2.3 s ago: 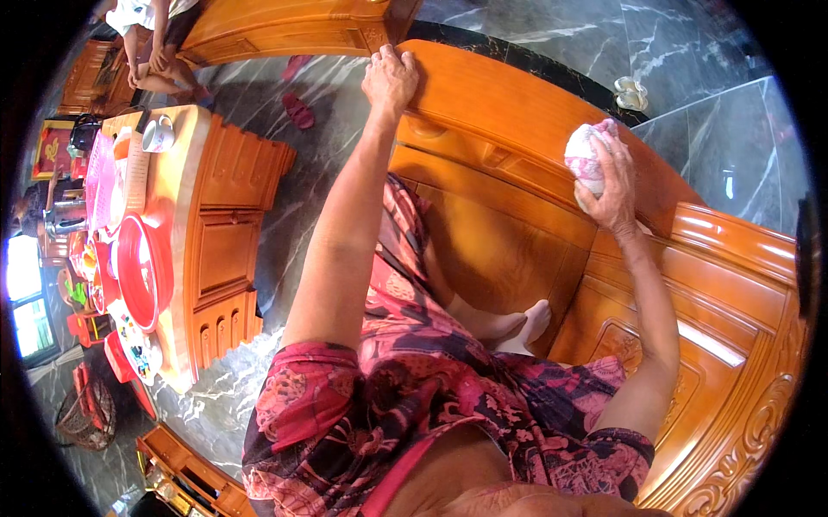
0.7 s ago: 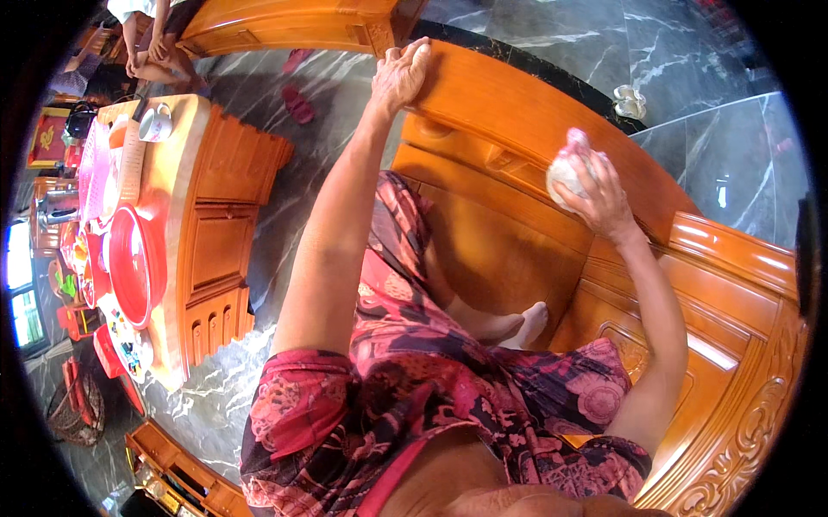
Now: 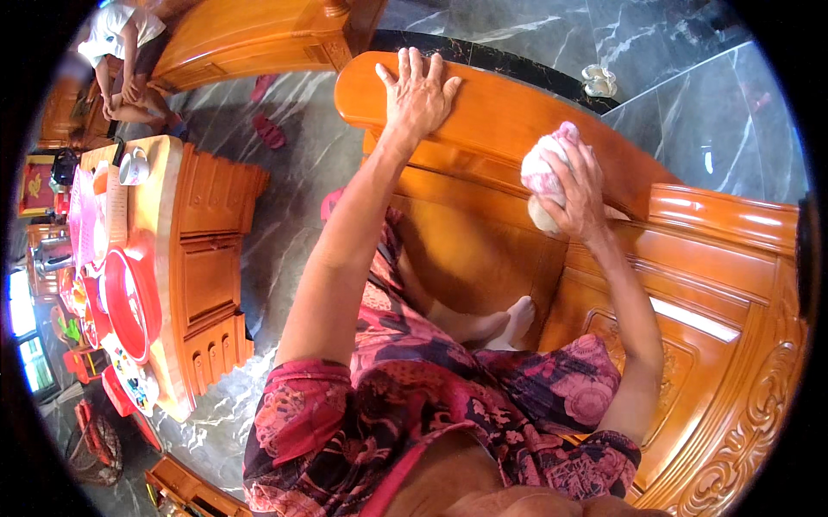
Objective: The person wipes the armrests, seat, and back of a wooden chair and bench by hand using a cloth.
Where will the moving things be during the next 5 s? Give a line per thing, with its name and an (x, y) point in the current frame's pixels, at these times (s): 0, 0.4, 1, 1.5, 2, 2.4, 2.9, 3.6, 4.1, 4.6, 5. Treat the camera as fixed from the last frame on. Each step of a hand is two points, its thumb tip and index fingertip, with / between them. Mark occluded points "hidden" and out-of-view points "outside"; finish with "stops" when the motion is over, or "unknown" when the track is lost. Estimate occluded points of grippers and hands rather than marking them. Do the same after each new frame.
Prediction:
pink and white cloth: (549, 172) (493, 134) (541, 116) (617, 147) (577, 127) (501, 104) (578, 124) (625, 142) (583, 125) (550, 111) (606, 132)
left hand: (456, 79)/(435, 53) (449, 77)/(432, 53) (444, 77)/(430, 53) (443, 77)/(429, 53) (448, 77)/(432, 54) (445, 78)/(429, 56) (444, 79)/(429, 55) (489, 85)/(469, 58) (492, 87)/(469, 66) (488, 89)/(467, 65) (486, 85)/(467, 64)
right hand: (537, 196)/(543, 154) (470, 140)/(481, 91) (519, 97)/(534, 73) (611, 125)/(625, 113) (558, 98)/(563, 98) (473, 86)/(489, 62) (567, 97)/(569, 98) (636, 131)/(621, 112) (569, 97)/(572, 100) (531, 84)/(534, 84) (597, 106)/(599, 114)

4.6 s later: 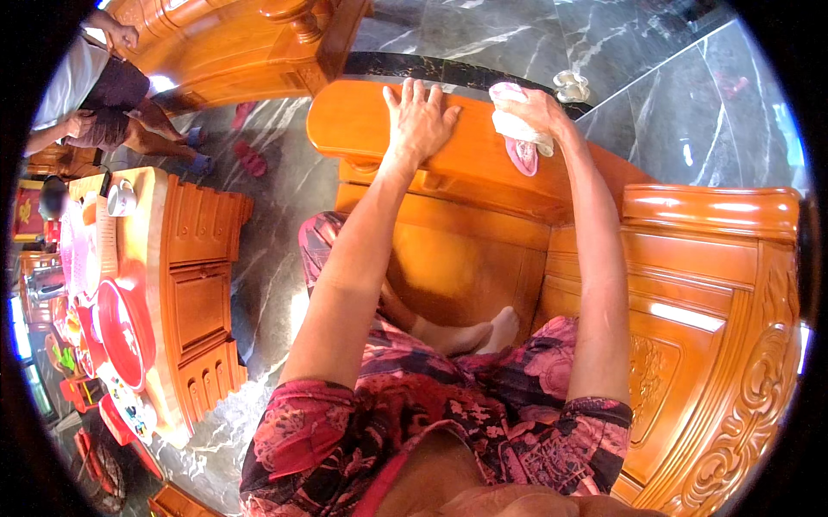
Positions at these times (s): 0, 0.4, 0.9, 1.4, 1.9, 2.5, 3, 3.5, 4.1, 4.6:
pink and white cloth: (519, 125) (577, 141) (621, 150) (612, 148) (576, 147) (524, 146) (588, 171) (586, 169) (578, 171) (542, 165)
right hand: (498, 101)/(503, 100) (566, 116)/(569, 123) (625, 144)/(634, 151) (618, 145)/(619, 149) (575, 124)/(581, 132) (513, 138)/(528, 108) (586, 152)/(608, 138) (585, 152)/(607, 139) (575, 156)/(599, 144) (528, 159)/(553, 131)

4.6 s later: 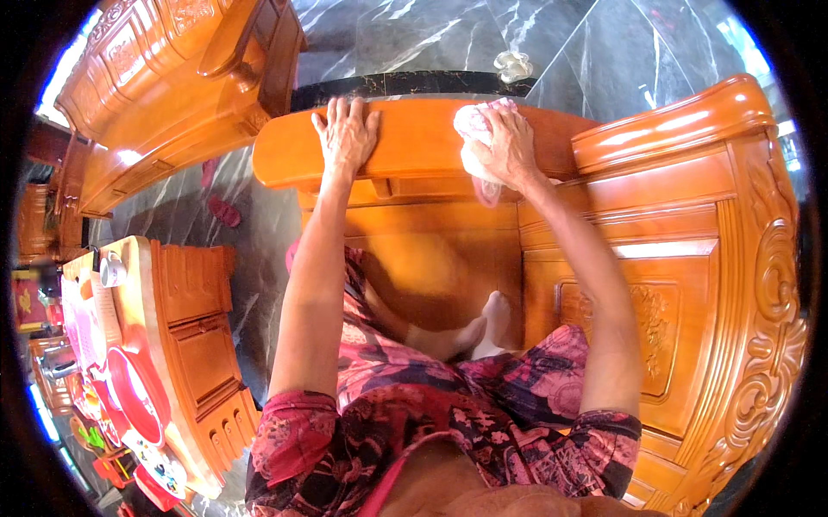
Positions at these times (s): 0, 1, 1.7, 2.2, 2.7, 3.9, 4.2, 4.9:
pink and white cloth: (483, 143) (473, 145) (557, 124) (573, 123) (583, 127) (528, 126) (544, 115) (467, 137)
right hand: (467, 142)/(484, 108) (459, 142)/(478, 107) (545, 103)/(570, 101) (563, 114)/(574, 123) (576, 127)/(587, 132) (521, 105)/(540, 100) (531, 98)/(543, 110) (456, 132)/(475, 105)

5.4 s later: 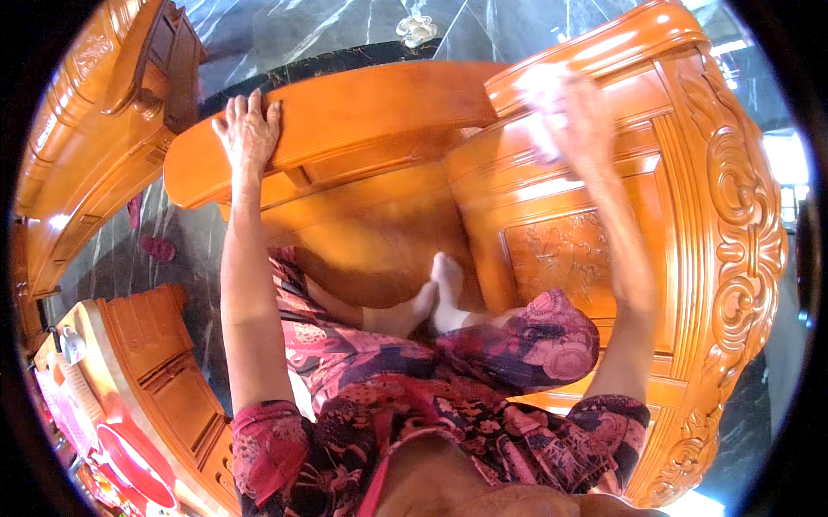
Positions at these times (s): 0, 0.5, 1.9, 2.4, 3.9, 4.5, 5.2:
pink and white cloth: (549, 107) (595, 121) (613, 146) (519, 180) (472, 211) (490, 169) (464, 186)
right hand: (549, 111)/(560, 76) (574, 114)/(593, 92) (601, 143)/(626, 116) (504, 187)/(516, 152) (458, 212)/(457, 202) (478, 169)/(479, 151) (451, 187)/(450, 177)

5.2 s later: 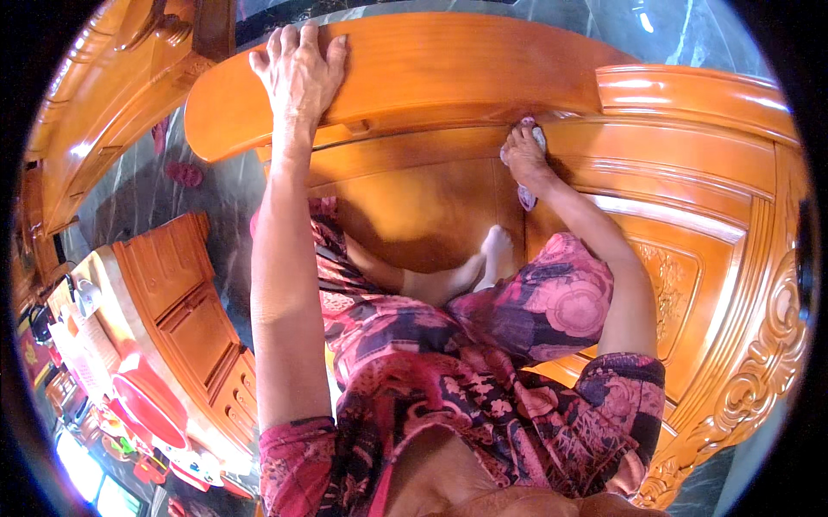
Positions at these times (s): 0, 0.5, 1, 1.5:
pink and white cloth: (528, 155) (539, 157) (517, 160) (536, 171)
right hand: (514, 152)/(514, 141) (527, 153)/(540, 130) (509, 155)/(511, 140) (529, 173)/(527, 151)

